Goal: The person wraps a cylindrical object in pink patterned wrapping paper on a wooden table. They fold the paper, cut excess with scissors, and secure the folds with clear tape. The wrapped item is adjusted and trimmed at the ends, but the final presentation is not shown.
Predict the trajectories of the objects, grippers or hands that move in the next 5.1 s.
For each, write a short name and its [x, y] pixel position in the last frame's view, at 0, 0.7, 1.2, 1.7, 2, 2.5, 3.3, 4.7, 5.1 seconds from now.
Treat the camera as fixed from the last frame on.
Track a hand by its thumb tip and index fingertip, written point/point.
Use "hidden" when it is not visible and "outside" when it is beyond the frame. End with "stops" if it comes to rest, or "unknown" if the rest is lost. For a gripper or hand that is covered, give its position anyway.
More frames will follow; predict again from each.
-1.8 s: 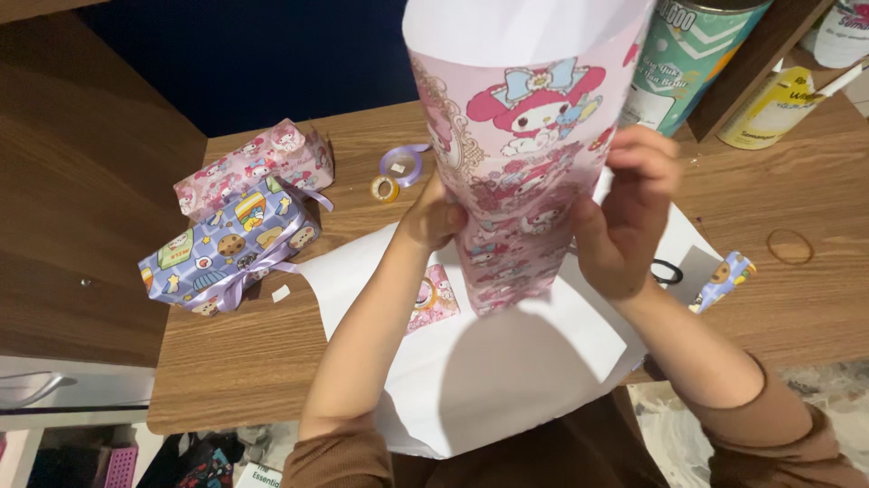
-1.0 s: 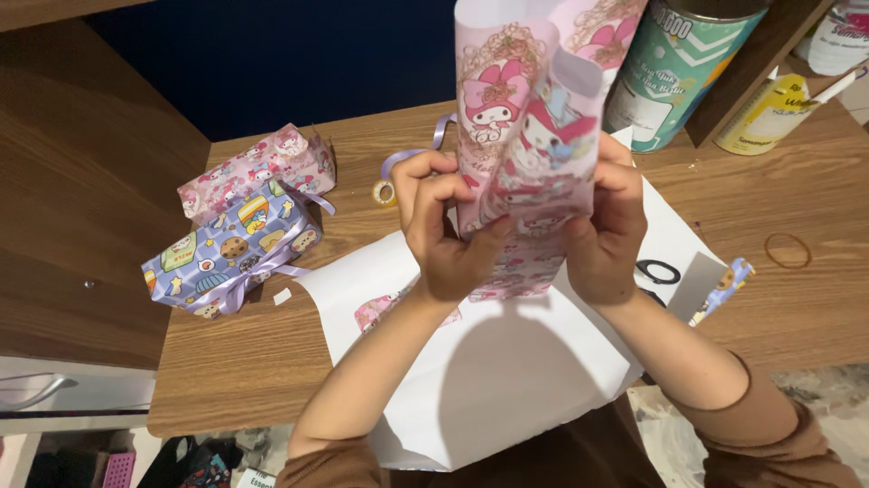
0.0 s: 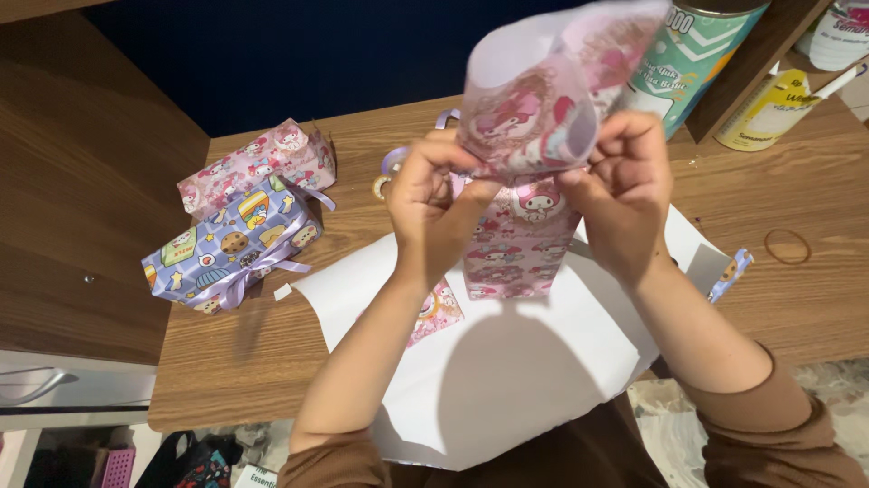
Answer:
tall package in pink patterned paper: [525, 183] [528, 193] [527, 198] [528, 197] [533, 186] [515, 176] [454, 201] [475, 180] [537, 187]
left hand: [501, 175]/[476, 160] [495, 174]/[505, 150] [480, 187]/[494, 167] [499, 186]/[508, 156] [555, 158]/[551, 125] [511, 108]/[507, 99] [371, 88]/[373, 83] [410, 94]/[413, 84] [530, 200]/[516, 131]
right hand: [569, 174]/[592, 140] [561, 172]/[570, 152] [558, 162]/[563, 154] [553, 171]/[552, 154] [566, 164]/[562, 143] [570, 301]/[572, 212] [550, 322]/[543, 232] [557, 313]/[548, 233] [563, 277]/[554, 214]

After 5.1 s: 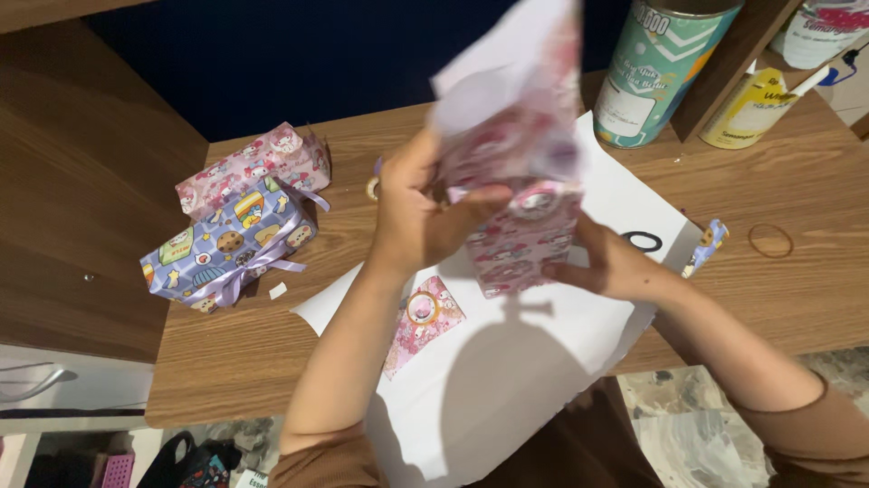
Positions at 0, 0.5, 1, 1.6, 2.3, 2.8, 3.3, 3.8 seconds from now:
tall package in pink patterned paper: [516, 183] [513, 172] [518, 160] [514, 150] [516, 149] [511, 156] [502, 165] [499, 176]
black-handled scissors: [627, 241] [627, 241] [627, 241] [602, 239] [701, 184] [634, 111] [614, 107] [590, 111]
left hand: [504, 192]/[489, 127] [505, 183]/[447, 127] [488, 160]/[472, 147] [510, 96]/[509, 54] [535, 55]/[530, 48] [532, 56]/[542, 3] [531, 60]/[531, 17] [532, 76]/[523, 44]
right hand: [548, 272]/[538, 211] [551, 203]/[567, 117] [560, 141]/[555, 128] [616, 261]/[597, 227] [720, 214]/[698, 175] [668, 195]/[653, 95] [670, 172]/[637, 96] [653, 163]/[616, 99]

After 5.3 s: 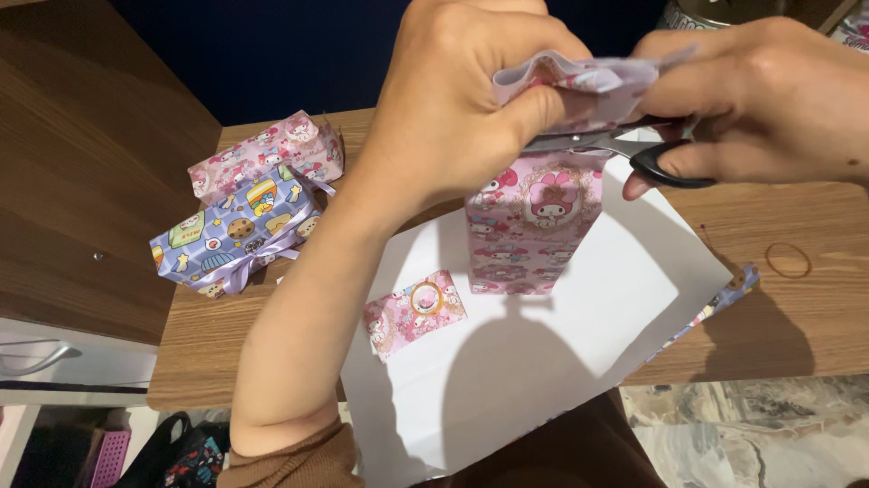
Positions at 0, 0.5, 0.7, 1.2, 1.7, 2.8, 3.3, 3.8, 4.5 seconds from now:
tall package in pink patterned paper: [532, 197] [528, 205] [530, 203] [530, 203] [537, 200] [559, 216] [547, 213] [552, 217] [550, 223]
black-handled scissors: [597, 140] [628, 144] [609, 112] [618, 127] [619, 239] hidden hidden hidden hidden
pink wrapping paper offcut: hidden [596, 89] [474, 48] [419, 241] [400, 230] stops
left hand: [563, 104]/[585, 68] [594, 107]/[610, 72] [498, 41]/[495, 26] [434, 269]/[414, 180] [496, 214]/[479, 164] [517, 245]/[499, 186] [515, 236]/[516, 206] [517, 218]/[522, 190] [519, 174]/[519, 165]
right hand: [655, 175]/[619, 118] [642, 174]/[618, 120] [623, 178]/[614, 123] [635, 209]/[603, 137] [615, 263]/[636, 228] [613, 252]/[619, 199] [595, 248]/[588, 192] [600, 242]/[595, 192] [600, 247]/[598, 197]

